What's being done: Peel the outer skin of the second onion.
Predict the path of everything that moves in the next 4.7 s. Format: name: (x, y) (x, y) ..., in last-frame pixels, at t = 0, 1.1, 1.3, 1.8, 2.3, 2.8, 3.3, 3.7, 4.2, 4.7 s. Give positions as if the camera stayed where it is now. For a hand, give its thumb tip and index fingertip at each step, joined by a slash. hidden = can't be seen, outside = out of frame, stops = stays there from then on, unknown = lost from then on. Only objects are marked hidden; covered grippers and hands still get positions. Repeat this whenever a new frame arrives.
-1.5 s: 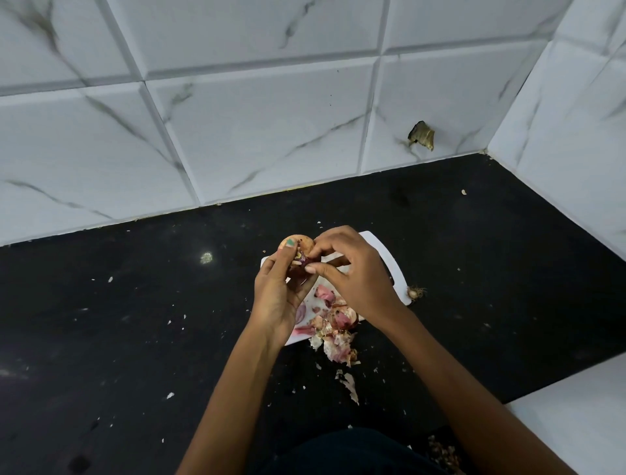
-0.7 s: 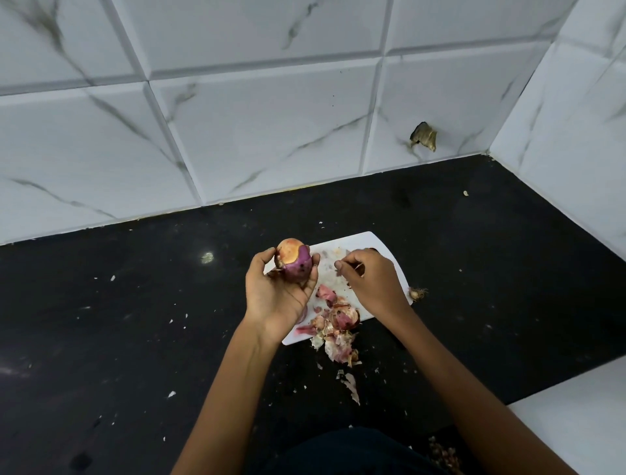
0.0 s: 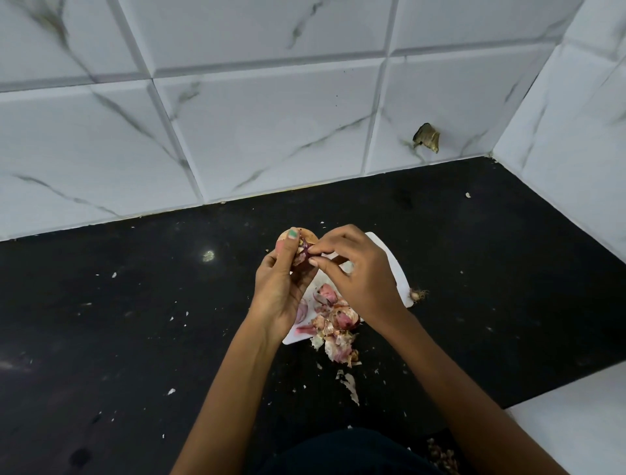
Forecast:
red onion: (297, 249) (299, 250) (303, 250) (303, 248) (294, 250) (293, 253) (305, 255) (305, 256) (303, 256) (311, 251)
left hand: (295, 233)/(304, 242) (288, 237)/(307, 247) (299, 240)/(312, 244) (296, 239)/(311, 242) (282, 239)/(315, 244) (279, 244)/(308, 248) (290, 239)/(325, 248) (290, 240)/(327, 255) (289, 243)/(315, 247) (312, 245)/(318, 244)
right hand: (313, 255)/(311, 246) (332, 262)/(329, 257) (316, 253)/(319, 245) (315, 257)/(318, 255) (342, 248)/(343, 250) (342, 249)/(341, 252) (311, 261)/(319, 241) (333, 252)/(329, 243) (352, 251)/(341, 249) (320, 248)/(328, 239)

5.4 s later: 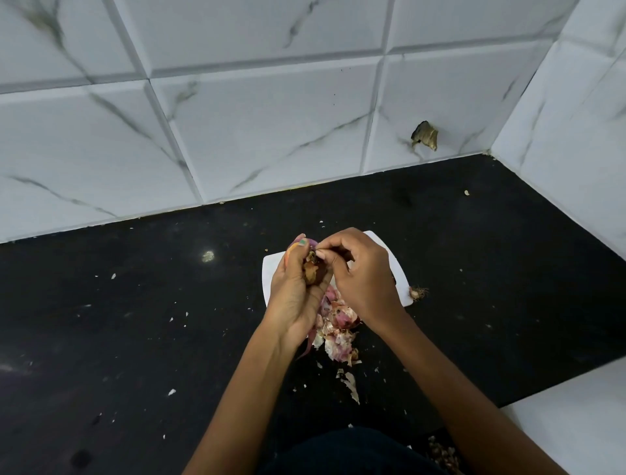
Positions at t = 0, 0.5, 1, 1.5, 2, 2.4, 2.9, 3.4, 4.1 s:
red onion: (309, 261) (316, 263) (318, 267) (298, 253) (300, 255) (300, 255) (299, 252) (299, 253) (292, 257)
left hand: (310, 241)/(317, 241) (313, 240)/(328, 242) (317, 245)/(334, 253) (289, 228)/(316, 233) (289, 227)/(308, 240) (290, 229)/(307, 240) (288, 228)/(302, 237) (284, 228)/(301, 239) (274, 232)/(297, 243)
right hand: (326, 248)/(321, 247) (326, 241)/(324, 249) (323, 246)/(322, 252) (351, 223)/(347, 221) (329, 246)/(329, 252) (311, 248)/(316, 243) (307, 263)/(312, 241) (301, 250)/(313, 253) (311, 246)/(314, 258)

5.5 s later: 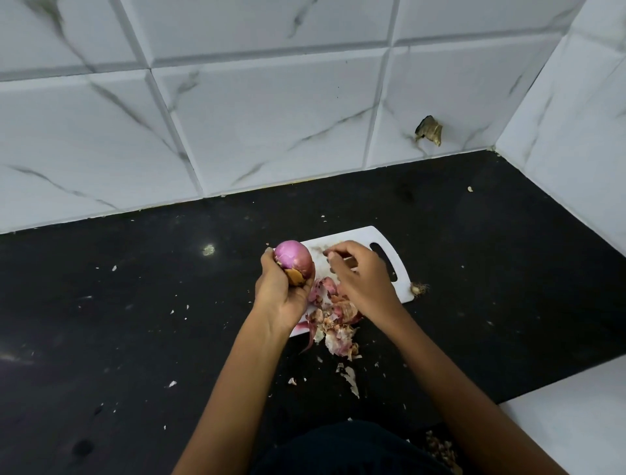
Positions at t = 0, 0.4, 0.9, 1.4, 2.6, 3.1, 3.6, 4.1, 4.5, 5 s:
red onion: (293, 262) (299, 259) (298, 257) (296, 258) (297, 261) (300, 254) (310, 251) (313, 255) stops
left hand: (275, 244)/(293, 254) (293, 230)/(303, 245) (286, 228)/(301, 245) (283, 231)/(301, 247) (283, 232)/(310, 247) (282, 237)/(317, 246) (303, 227)/(326, 241) (310, 233)/(328, 245) (307, 231)/(325, 242) (305, 229)/(327, 244)
right hand: (331, 255)/(324, 255) (303, 265)/(306, 245) (301, 264)/(307, 246) (307, 263)/(308, 246) (352, 274)/(339, 267) (315, 254)/(317, 239) (317, 244)/(322, 232) (326, 251)/(328, 245) (317, 255)/(324, 243) (329, 244)/(329, 239)

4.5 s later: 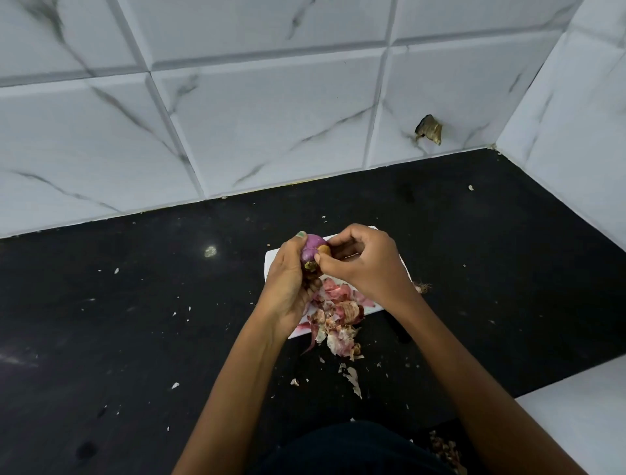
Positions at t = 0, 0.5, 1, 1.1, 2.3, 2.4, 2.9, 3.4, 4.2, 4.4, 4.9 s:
red onion: (312, 255) (313, 256) (308, 251) (310, 251) (305, 250) (305, 248) (310, 253) (307, 252) (301, 240) (302, 243) (303, 247)
left hand: (308, 232)/(326, 243) (306, 230)/(328, 244) (315, 232)/(317, 233) (313, 232)/(321, 235) (298, 225)/(312, 233) (297, 223)/(313, 231) (306, 226)/(323, 237) (304, 226)/(314, 233) (302, 227)/(298, 224) (303, 227)/(297, 225) (299, 226)/(303, 228)
right hand: (317, 255)/(325, 244) (330, 244)/(330, 240) (330, 237)/(328, 235) (339, 228)/(338, 228) (328, 244)/(324, 236) (316, 246)/(318, 235) (333, 241)/(330, 236) (322, 249)/(328, 245) (326, 234)/(324, 232) (330, 233)/(327, 235) (320, 246)/(319, 230)

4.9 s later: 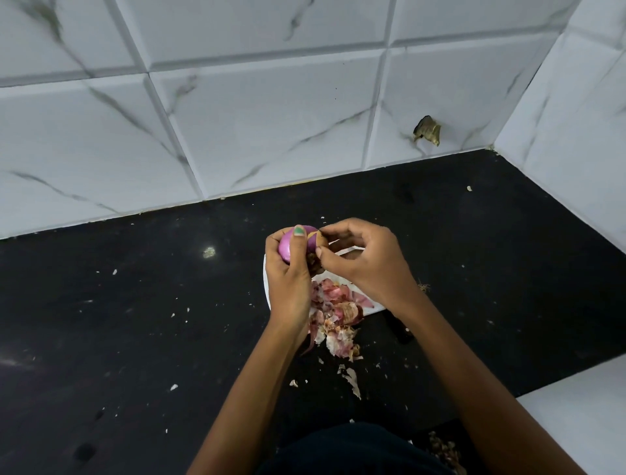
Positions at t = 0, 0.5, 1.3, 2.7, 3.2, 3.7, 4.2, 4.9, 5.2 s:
red onion: (302, 248) (304, 251) (306, 250) (304, 252) (300, 250) (299, 248) (309, 255) (303, 258) (307, 260)
left hand: (298, 227)/(302, 229) (303, 229)/(307, 234) (290, 217)/(312, 236) (281, 224)/(308, 236) (285, 221)/(305, 233) (281, 223)/(299, 233) (294, 221)/(314, 236) (301, 230)/(312, 243) (298, 226)/(311, 241)
right hand: (319, 247)/(318, 231) (323, 249)/(324, 242) (330, 226)/(335, 227) (309, 257)/(310, 232) (321, 240)/(317, 240) (317, 244)/(317, 244) (339, 235)/(340, 228) (311, 261)/(310, 250) (329, 239)/(319, 235)

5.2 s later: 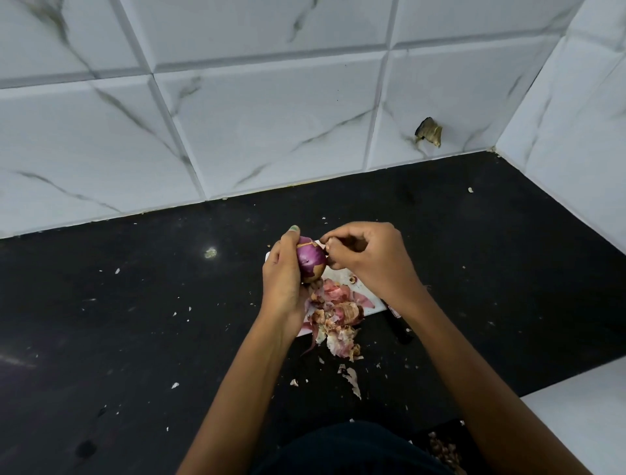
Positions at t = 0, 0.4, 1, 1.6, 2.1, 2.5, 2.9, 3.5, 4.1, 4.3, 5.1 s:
left hand: (299, 225)/(312, 241) (293, 222)/(318, 234) (292, 228)/(311, 236) (289, 227)/(311, 237) (287, 233)/(314, 233) (279, 224)/(306, 243) (300, 231)/(317, 244) (295, 230)/(323, 246) (287, 232)/(319, 252) (291, 233)/(318, 246) (297, 226)/(328, 245)
right hand: (331, 239)/(320, 235) (338, 241)/(331, 242) (310, 257)/(313, 249) (304, 254)/(311, 246) (339, 237)/(340, 233) (343, 230)/(339, 243) (323, 243)/(323, 248) (312, 261)/(315, 244) (345, 237)/(347, 232) (341, 244)/(337, 247) (333, 244)/(328, 239)

